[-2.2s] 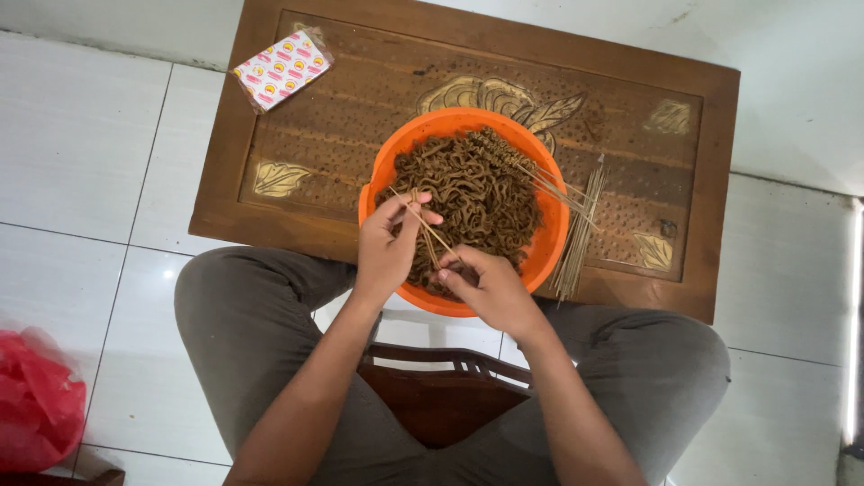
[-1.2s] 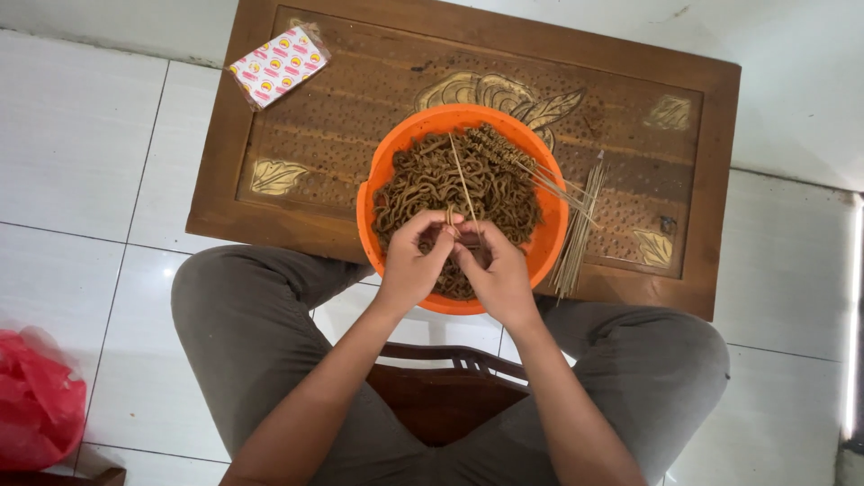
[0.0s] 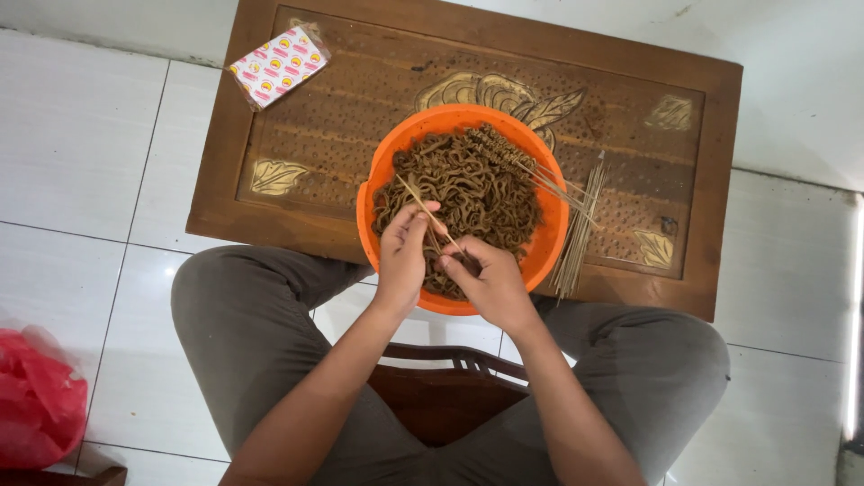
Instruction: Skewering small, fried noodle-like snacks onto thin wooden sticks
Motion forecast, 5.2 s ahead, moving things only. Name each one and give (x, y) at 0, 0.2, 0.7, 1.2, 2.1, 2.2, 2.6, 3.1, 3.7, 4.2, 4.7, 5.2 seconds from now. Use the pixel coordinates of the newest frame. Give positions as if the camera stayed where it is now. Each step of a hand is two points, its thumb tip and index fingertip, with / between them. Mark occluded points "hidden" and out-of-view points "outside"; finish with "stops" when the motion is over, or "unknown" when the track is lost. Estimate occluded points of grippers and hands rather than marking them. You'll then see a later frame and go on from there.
thin wooden skewer: (444, 232) (444, 232) (443, 237) (445, 248) (450, 255) (450, 255) (453, 252) (460, 245) (457, 249) (459, 250) (456, 254) (409, 306)
brown noodle-like strand: (431, 232) (429, 232) (420, 226) (408, 219) (410, 226) (410, 227) (412, 225) (413, 227) (412, 224) (413, 227) (410, 224) (421, 224)
left hand: (420, 209)/(440, 210) (416, 206)/(438, 211) (406, 199)/(427, 201) (396, 193)/(412, 192) (393, 189)/(405, 193) (395, 189)/(403, 191) (394, 190)/(407, 181) (402, 202)/(418, 191) (396, 194)/(405, 191) (401, 193)/(411, 195) (407, 195)/(415, 194) (418, 199)/(420, 199)
right hand: (444, 258)/(440, 260) (444, 258)/(441, 262) (442, 260)/(438, 266) (436, 267)/(432, 268) (444, 274)/(437, 275) (444, 275)/(437, 275) (449, 273)/(445, 273) (456, 267)/(452, 268) (457, 272)/(453, 274) (462, 272)/(456, 276) (460, 277)/(449, 269) (407, 414)/(388, 345)

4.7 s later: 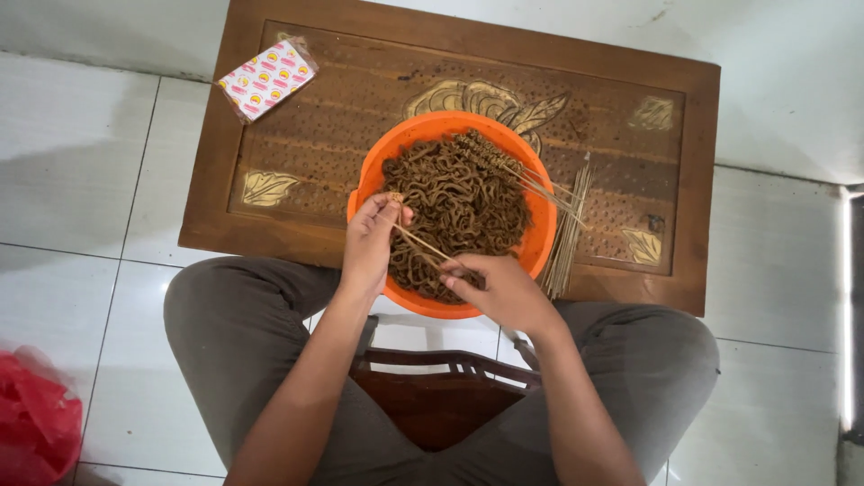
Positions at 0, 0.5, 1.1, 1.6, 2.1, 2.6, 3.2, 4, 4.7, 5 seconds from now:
thin wooden skewer: (447, 258) (400, 309) (280, 440) (476, 256) (460, 254) (465, 257) (468, 257) (476, 259) (494, 265) (500, 268)
brown noodle-like strand: (401, 229) (413, 229) (407, 233) (415, 230) (407, 220) (413, 215) (415, 215) (426, 223) (445, 240) (450, 246)
left hand: (398, 202)/(405, 201) (409, 205)/(411, 205) (398, 202)/(403, 206) (415, 210)/(414, 203) (406, 209)/(404, 207) (415, 211)/(411, 210) (414, 213)/(415, 210) (421, 212)/(430, 216) (440, 245)/(441, 253) (444, 249)/(446, 249)
right hand: (451, 280)/(441, 272) (401, 416)/(381, 349) (494, 441)/(489, 409) (492, 270)/(467, 270) (480, 276)/(457, 259) (481, 274)/(459, 257) (486, 273)/(466, 257) (490, 271)/(469, 256) (478, 251)/(459, 248) (469, 252)/(454, 253)

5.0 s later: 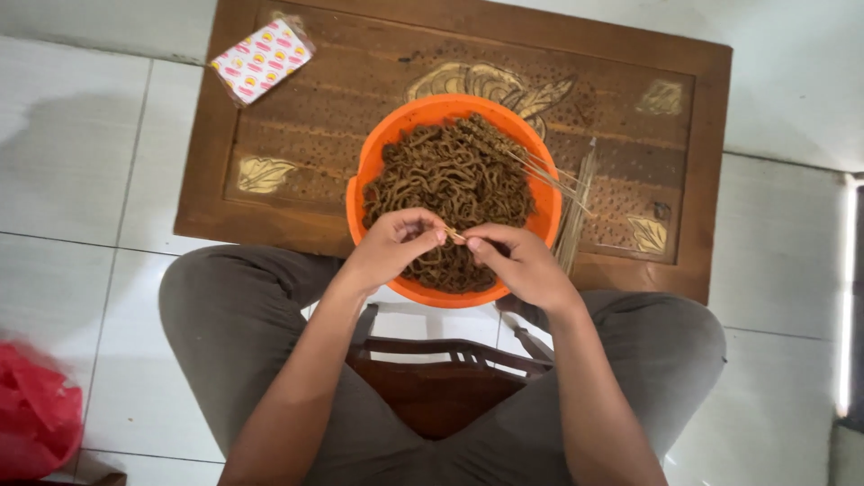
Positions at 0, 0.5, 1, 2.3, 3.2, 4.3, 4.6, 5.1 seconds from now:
left hand: (448, 238)/(449, 238) (449, 230)/(449, 224) (447, 226)/(451, 227) (447, 226)/(451, 217) (453, 231)/(454, 220) (452, 228)/(453, 231) (455, 238)/(460, 243) (458, 241)/(460, 245)
right hand: (474, 241)/(458, 242) (479, 234)/(463, 228) (473, 234)/(463, 227) (487, 245)/(470, 230) (484, 242)/(469, 222) (484, 234)/(468, 211) (481, 240)/(463, 213) (481, 241)/(463, 219)

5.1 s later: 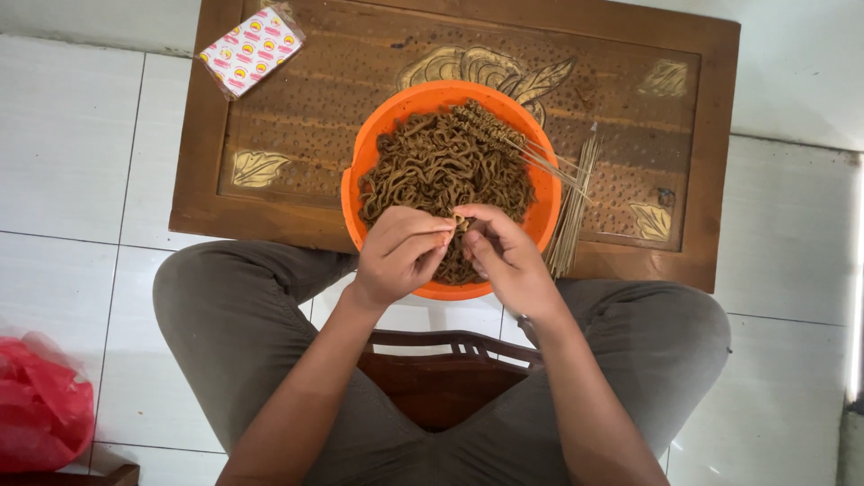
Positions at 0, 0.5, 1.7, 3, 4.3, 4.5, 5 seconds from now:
left hand: (451, 234)/(453, 238) (439, 221)/(438, 216) (445, 223)/(446, 216) (451, 230)/(458, 233) (449, 229)/(453, 219) stops

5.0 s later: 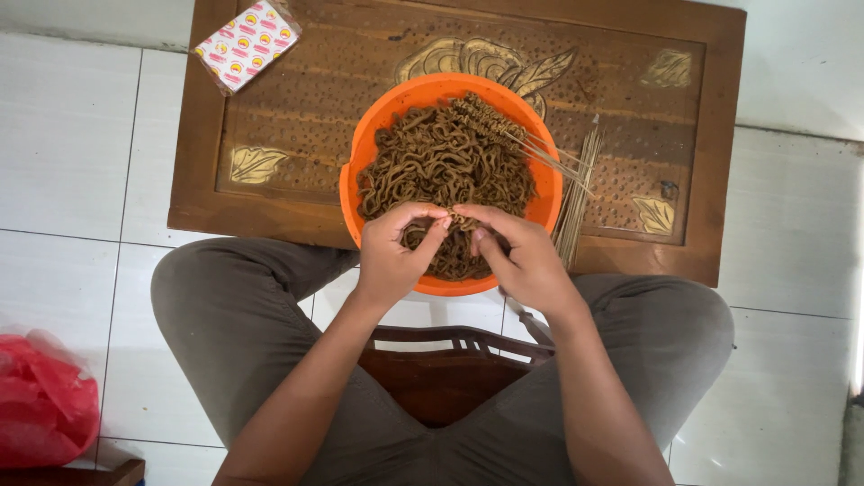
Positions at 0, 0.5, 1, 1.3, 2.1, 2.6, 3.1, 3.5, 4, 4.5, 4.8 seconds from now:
thin wooden skewer: (505, 254) (498, 253) (483, 251) (481, 249) (489, 249) (497, 253) (503, 262) (506, 262) (524, 252) (532, 250) (532, 251)
brown noodle-like strand: (459, 221) (457, 214) (445, 205) (447, 205) (445, 209) (449, 221) (454, 234) (454, 234) (445, 219) (444, 215) (444, 212)
left hand: (443, 218)/(447, 213) (454, 221)/(452, 212) (441, 209)/(439, 204) (441, 211)/(442, 203) (431, 214)/(434, 218) (425, 215)/(431, 212) (431, 224)/(436, 213) (439, 227)/(442, 220) (433, 222)/(440, 208) stops
right hand: (481, 231)/(457, 211) (472, 227)/(454, 202) (461, 226)/(443, 186) (464, 224)/(444, 186) (472, 226)/(449, 193) (475, 235)/(452, 210) (479, 246)/(454, 229) (478, 253)/(449, 225) (484, 238)/(448, 217) stops

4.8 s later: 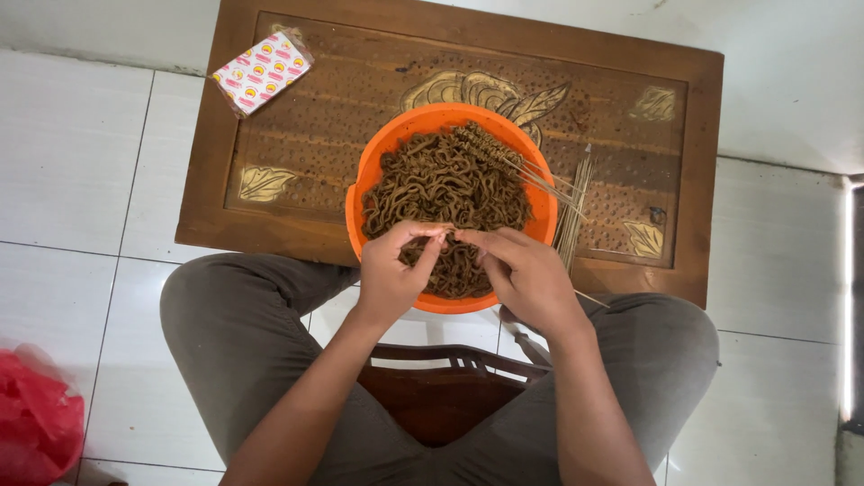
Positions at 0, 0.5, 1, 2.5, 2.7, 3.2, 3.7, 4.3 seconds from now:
thin wooden skewer: (532, 270) (493, 268) (490, 252) (496, 271) (500, 266) (501, 264) (504, 257) (517, 257)
brown noodle-like strand: (450, 232) (454, 232) (439, 210) (458, 229) (461, 225) (461, 224) (462, 218) (476, 219)
left hand: (438, 235)/(444, 229) (455, 241)/(455, 231) (433, 210)/(433, 209) (452, 232)/(450, 223) (451, 234)/(454, 221) (445, 225)/(454, 221) (447, 225)/(454, 224) (470, 227)/(469, 227)
right hand: (488, 251)/(457, 232) (472, 247)/(455, 222) (462, 436)/(448, 382) (468, 249)/(459, 216) (472, 239)/(464, 212) (469, 239)/(461, 211) (480, 235)/(466, 208) (490, 237)/(474, 208)

